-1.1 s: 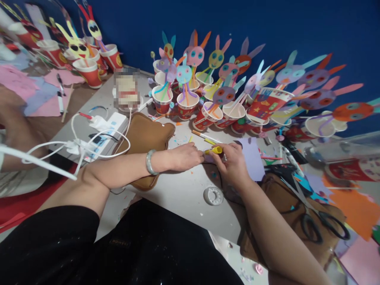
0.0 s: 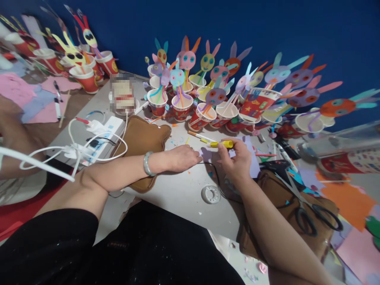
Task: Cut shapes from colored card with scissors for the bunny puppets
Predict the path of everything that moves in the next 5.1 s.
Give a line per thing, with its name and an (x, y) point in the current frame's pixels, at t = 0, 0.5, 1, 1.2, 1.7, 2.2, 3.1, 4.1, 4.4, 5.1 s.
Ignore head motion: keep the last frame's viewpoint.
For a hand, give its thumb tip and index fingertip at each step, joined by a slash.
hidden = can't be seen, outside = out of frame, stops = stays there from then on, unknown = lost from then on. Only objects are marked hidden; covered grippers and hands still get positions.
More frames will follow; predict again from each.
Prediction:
yellow pen: (223, 145) (211, 148) (222, 150) (218, 150) (217, 148) (217, 152) (217, 150) (228, 147) (218, 148) (221, 146)
right hand: (218, 145)/(219, 143) (207, 149)/(207, 147) (218, 149)/(221, 150) (213, 151)/(216, 151) (212, 149)/(214, 148) (213, 151)/(217, 152) (211, 151)/(217, 153) (222, 144)/(229, 150) (212, 148)/(221, 152) (217, 145)/(223, 146)

